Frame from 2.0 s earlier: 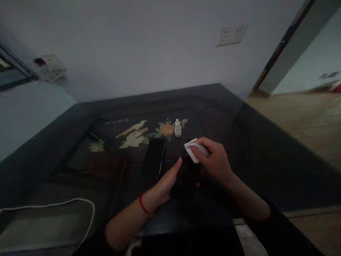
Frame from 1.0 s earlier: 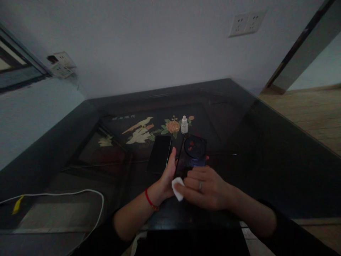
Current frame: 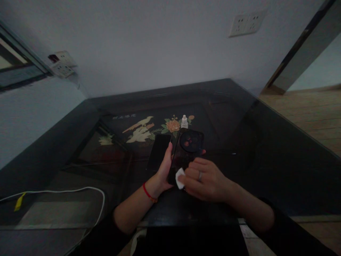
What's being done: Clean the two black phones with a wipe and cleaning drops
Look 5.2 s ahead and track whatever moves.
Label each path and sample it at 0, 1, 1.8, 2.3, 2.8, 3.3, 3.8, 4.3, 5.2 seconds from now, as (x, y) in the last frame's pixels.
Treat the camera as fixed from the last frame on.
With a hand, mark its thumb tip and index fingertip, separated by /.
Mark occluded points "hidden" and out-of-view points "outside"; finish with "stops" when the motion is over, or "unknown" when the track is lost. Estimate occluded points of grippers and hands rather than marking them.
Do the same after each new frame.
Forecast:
black phone case with metal clasp: (185, 158) (182, 155) (187, 161) (186, 161) (187, 162) (194, 175) (191, 176) (191, 173) (189, 164)
folded white wipe: (180, 178) (183, 185) (215, 138) (216, 140) (216, 140) (207, 140) (191, 154) (198, 144) (188, 154)
left hand: (172, 143)/(200, 149) (168, 140)/(196, 145) (175, 144)/(199, 147) (174, 143)/(198, 146) (176, 142)/(199, 146) (186, 152)/(207, 157) (184, 151)/(206, 161) (181, 149)/(204, 157) (175, 145)/(198, 153)
right hand: (183, 181)/(181, 182) (187, 188)/(182, 186) (213, 136)/(209, 137) (211, 139)/(209, 142) (213, 139)/(209, 142) (206, 144)/(200, 143) (193, 158)/(187, 159) (199, 149)/(193, 149) (191, 160)/(185, 160)

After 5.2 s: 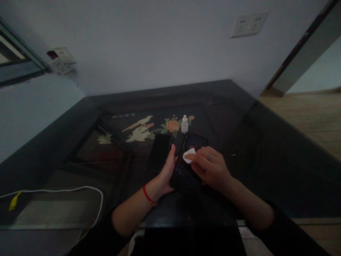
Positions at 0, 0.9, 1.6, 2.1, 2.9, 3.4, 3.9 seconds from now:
black phone case with metal clasp: (189, 165) (179, 154) (191, 170) (191, 169) (189, 165) (192, 159) (191, 159)
folded white wipe: (189, 155) (193, 155) (209, 139) (207, 141) (201, 149) (193, 156) (200, 145)
left hand: (176, 146)/(198, 153) (166, 140)/(192, 145) (183, 150)/(209, 164) (182, 149)/(208, 161) (176, 144)/(204, 154) (183, 155)/(198, 150) (192, 154)/(198, 148)
right hand: (191, 160)/(185, 161) (196, 161)/(189, 160) (210, 143)/(204, 142) (207, 147)/(200, 145) (205, 152)/(198, 150) (197, 161)/(187, 158) (201, 148)/(193, 146)

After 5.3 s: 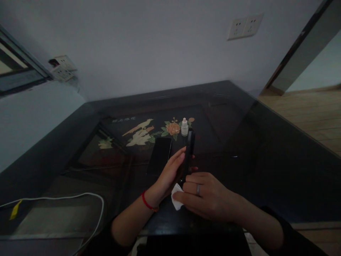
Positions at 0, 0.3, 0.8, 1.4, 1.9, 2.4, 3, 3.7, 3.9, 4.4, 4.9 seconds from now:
black phone case with metal clasp: (187, 159) (186, 158) (180, 157) (174, 149) (179, 151) (185, 160) (192, 168) (188, 160) (192, 163) (202, 159) (199, 159)
folded white wipe: (177, 196) (177, 201) (178, 194) (202, 155) (200, 166) (204, 154) (227, 138) (212, 144) (222, 140) (221, 139) (218, 135)
left hand: (186, 151)/(192, 149) (184, 152)/(190, 148) (173, 147)/(188, 144) (166, 144)/(179, 137) (172, 147)/(186, 144) (181, 153)/(187, 147) (186, 157)/(192, 147) (175, 147)/(194, 147) (181, 150)/(202, 153) (195, 169)/(200, 152) (198, 169)/(198, 152)
right hand: (181, 197)/(179, 200) (180, 201)/(176, 200) (182, 192)/(177, 190) (205, 160)/(196, 158) (203, 171)/(193, 169) (204, 159)/(197, 159) (224, 135)/(220, 134) (210, 142)/(206, 141) (218, 136)/(214, 136) (217, 135)/(213, 137) (215, 137)/(209, 137)

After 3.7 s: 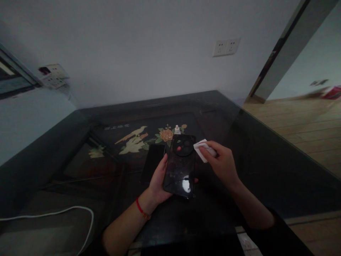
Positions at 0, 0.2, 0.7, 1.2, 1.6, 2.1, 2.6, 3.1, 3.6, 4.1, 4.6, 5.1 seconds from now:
black phone case with metal clasp: (180, 166) (184, 169) (201, 167) (195, 164) (187, 163) (180, 173) (190, 167) (183, 147) stops
dark smartphone: (152, 161) (152, 161) (152, 161) (152, 161) (152, 161) (152, 161) (152, 161) (155, 169) (159, 166) (149, 154) (164, 172) (172, 174)
folded white wipe: (202, 149) (211, 145) (210, 144) (207, 141) (207, 147) (196, 150) (207, 144) (203, 145) (202, 146) (205, 140) (190, 143) (173, 165)
left hand: (169, 154)/(186, 153) (174, 156)/(194, 159) (187, 173)/(192, 158) (190, 174)/(191, 157) (189, 166)/(189, 155) (184, 157)/(179, 149) (194, 157)/(182, 148) (155, 158)/(146, 154) (163, 158)/(159, 153) (157, 147)/(162, 145) (168, 160)/(186, 158) (170, 162)/(183, 159)
right hand: (200, 147)/(197, 147) (207, 141)/(204, 142) (207, 141)/(203, 143) (204, 143)/(199, 143) (207, 152)/(201, 150) (192, 148)/(191, 146) (202, 142)/(202, 140) (197, 143)/(198, 142) (197, 145)/(197, 144) (198, 138)/(199, 137) (187, 142)/(183, 142) (177, 167)/(170, 165)

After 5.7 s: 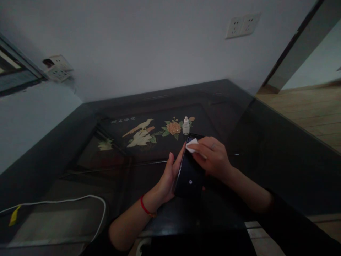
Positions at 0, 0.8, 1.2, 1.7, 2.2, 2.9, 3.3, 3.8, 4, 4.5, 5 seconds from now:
dark smartphone: (191, 171) (190, 168) (190, 166) (183, 162) (179, 157) (184, 164) (187, 166) (190, 169) (191, 169) (186, 164) (181, 166)
folded white wipe: (192, 146) (183, 166) (188, 153) (188, 155) (191, 147) (197, 143) (205, 137) (209, 136) (208, 135) (214, 130) (202, 142)
left hand: (173, 151)/(187, 145) (170, 149)/(186, 145) (168, 148)/(184, 143) (166, 147)/(178, 139) (164, 144)/(174, 138) (171, 146)/(181, 140) (175, 149)/(184, 141) (179, 152)/(190, 143) (180, 153)/(191, 145) (168, 146)/(180, 141) (170, 146)/(185, 142)
right hand: (193, 150)/(188, 149) (185, 170)/(179, 168) (189, 159)/(184, 159) (189, 160)/(184, 159) (192, 151)/(187, 151) (196, 147)/(191, 146) (202, 138)/(197, 137) (204, 137)/(199, 136) (204, 137)/(198, 136) (207, 131)/(205, 131) (199, 147)/(194, 145)

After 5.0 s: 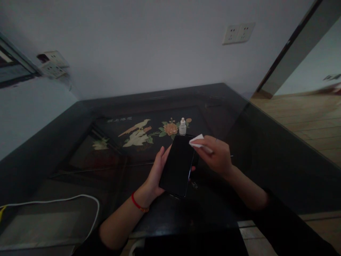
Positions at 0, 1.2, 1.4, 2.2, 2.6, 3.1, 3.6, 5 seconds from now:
dark smartphone: (177, 166) (182, 175) (185, 181) (183, 174) (183, 173) (177, 167) (176, 166) (178, 173)
folded white wipe: (198, 142) (202, 143) (196, 146) (168, 217) (168, 211) (176, 193) (190, 153) (193, 148)
left hand: (167, 146)/(182, 143) (168, 151)/(194, 158) (174, 154)/(196, 158) (168, 152)/(192, 155) (168, 150)/(192, 153) (165, 147)/(186, 146) (164, 146)/(183, 146) (163, 148)/(187, 150)
right hand: (195, 147)/(190, 146) (195, 142)/(193, 144) (191, 142)/(190, 144) (171, 207)/(167, 205) (170, 206)/(168, 205) (178, 192)/(173, 191) (189, 160)/(185, 158) (192, 153)/(188, 153)

